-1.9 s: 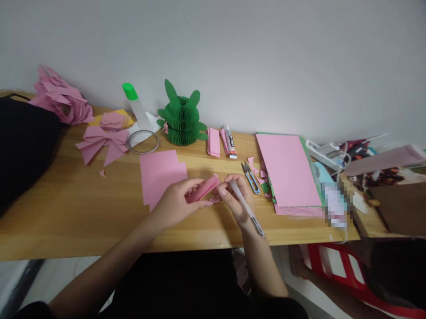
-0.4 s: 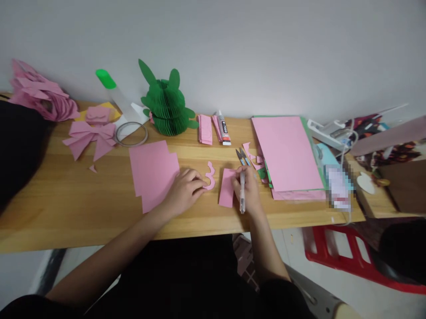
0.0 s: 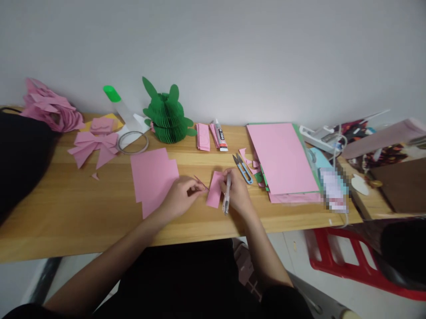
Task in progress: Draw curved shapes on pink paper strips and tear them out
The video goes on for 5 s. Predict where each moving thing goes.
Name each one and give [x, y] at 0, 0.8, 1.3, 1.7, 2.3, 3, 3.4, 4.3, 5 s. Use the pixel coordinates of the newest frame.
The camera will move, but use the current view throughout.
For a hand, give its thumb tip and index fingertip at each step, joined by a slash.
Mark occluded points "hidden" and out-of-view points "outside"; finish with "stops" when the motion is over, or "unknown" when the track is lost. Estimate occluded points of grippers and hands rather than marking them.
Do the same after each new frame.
clear gel pen: [227, 194] [226, 205] [220, 208] [215, 206] [213, 207] [210, 206] [210, 205] [209, 204] [223, 218]
folded pink paper strip: [215, 190] [207, 185] stops
left hand: [204, 189]/[203, 193] [201, 195]/[201, 197] [197, 184]/[200, 188] [199, 184]/[203, 181] [198, 183]/[203, 178] [197, 181]/[203, 178] [197, 182]/[203, 178] [202, 183]/[202, 181] [202, 183]/[203, 180]
right hand: [221, 182]/[223, 177] [209, 186]/[219, 185] [215, 191]/[219, 188] [214, 189]/[217, 188] [214, 190]/[216, 189] [213, 190]/[213, 188] [212, 190]/[212, 189] [210, 190]/[210, 189] [216, 201]/[213, 192]

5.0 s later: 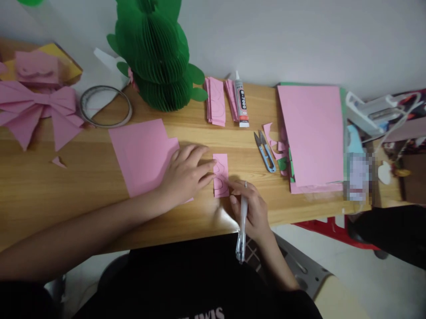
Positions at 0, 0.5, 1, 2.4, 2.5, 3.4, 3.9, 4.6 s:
clear gel pen: [243, 223] [219, 212] [220, 212] [254, 189] [255, 190] [253, 194] [250, 190] [247, 188]
left hand: [214, 172]/[214, 166] [212, 173]/[214, 165] [206, 170]/[213, 159] [213, 188]/[219, 178] [213, 186]/[218, 180] [212, 186]/[219, 177] [213, 187]/[218, 179] [213, 186]/[217, 180]
right hand: [232, 197]/[230, 189] [224, 193]/[223, 188] [222, 191]/[219, 192] [229, 171]/[231, 165] [229, 174]/[231, 169] [228, 176]/[229, 172] [227, 175]/[226, 171] [224, 172]/[224, 169]

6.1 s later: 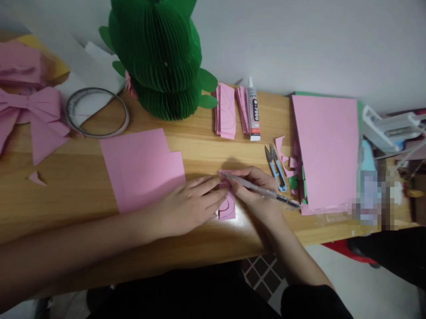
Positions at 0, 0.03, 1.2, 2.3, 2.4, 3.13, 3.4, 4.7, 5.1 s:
clear gel pen: [262, 191] [262, 191] [269, 206] [270, 217] [270, 218] [271, 215] [271, 215] [267, 213] [277, 234]
right hand: [230, 182]/[227, 176] [230, 182]/[227, 176] [238, 193]/[238, 191] [237, 202]/[237, 200] [236, 203]/[236, 201] [238, 200]/[238, 197] [239, 199]/[240, 196] [238, 198]/[239, 195] [246, 202]/[244, 194]

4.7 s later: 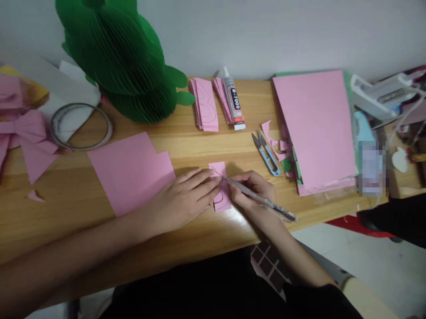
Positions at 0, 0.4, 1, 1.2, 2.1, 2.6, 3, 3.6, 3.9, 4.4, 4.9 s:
clear gel pen: [260, 198] [271, 216] [238, 244] [239, 244] [255, 197] [253, 196] [257, 196] [257, 197] [253, 192] [248, 190] [255, 191]
left hand: [211, 199]/[221, 188] [213, 201]/[219, 189] [209, 197]/[217, 191] [208, 197]/[215, 191] [211, 198]/[210, 194] stops
right hand: [230, 188]/[231, 185] [238, 191]/[235, 183] [226, 212]/[217, 204] [228, 209]/[219, 204] [221, 190]/[218, 187] [219, 190]/[217, 188] [222, 189]/[221, 187] [224, 186]/[223, 184] [221, 183]/[219, 180] [218, 181]/[213, 177] [223, 184]/[220, 181]

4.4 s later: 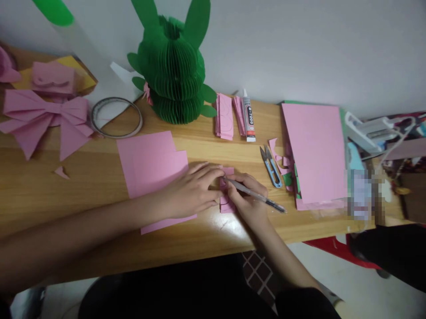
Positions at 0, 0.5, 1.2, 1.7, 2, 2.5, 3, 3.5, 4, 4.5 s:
clear gel pen: [255, 195] [260, 197] [275, 199] [244, 237] [242, 238] [245, 238] [266, 224] [260, 209] stops
left hand: [218, 200]/[218, 198] [215, 200]/[215, 197] [216, 199]/[222, 196] [214, 198]/[224, 193] [212, 205]/[220, 192] [207, 228]/[216, 209] [208, 228]/[218, 210] stops
right hand: [228, 183]/[224, 180] [231, 187]/[229, 184] [244, 186]/[241, 183] [232, 212]/[227, 204] [236, 211]/[227, 203] [238, 208]/[228, 202] [244, 201]/[238, 192] [229, 199]/[225, 196] stops

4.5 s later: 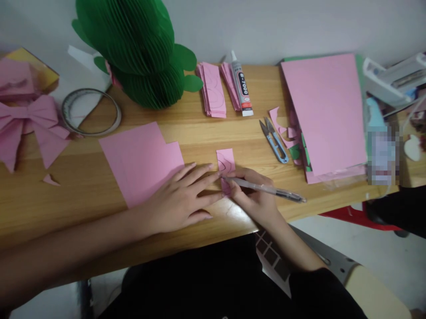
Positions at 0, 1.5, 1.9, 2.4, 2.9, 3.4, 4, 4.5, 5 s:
clear gel pen: [264, 190] [276, 204] [271, 203] [267, 201] [262, 229] [267, 215] [288, 191] [281, 198] [279, 201]
left hand: [213, 214]/[224, 194] [213, 214]/[222, 194] [213, 214]/[221, 195] [213, 213]/[222, 194] [215, 215]/[220, 196] [229, 226]/[226, 193] [227, 223]/[230, 191] stops
right hand: [230, 183]/[224, 179] [238, 193]/[234, 191] [234, 195]/[230, 193] [232, 195]/[227, 192] [237, 196]/[233, 185] [240, 194]/[232, 181] [249, 179]/[250, 174] [241, 188]/[241, 190] [238, 190]/[238, 192]

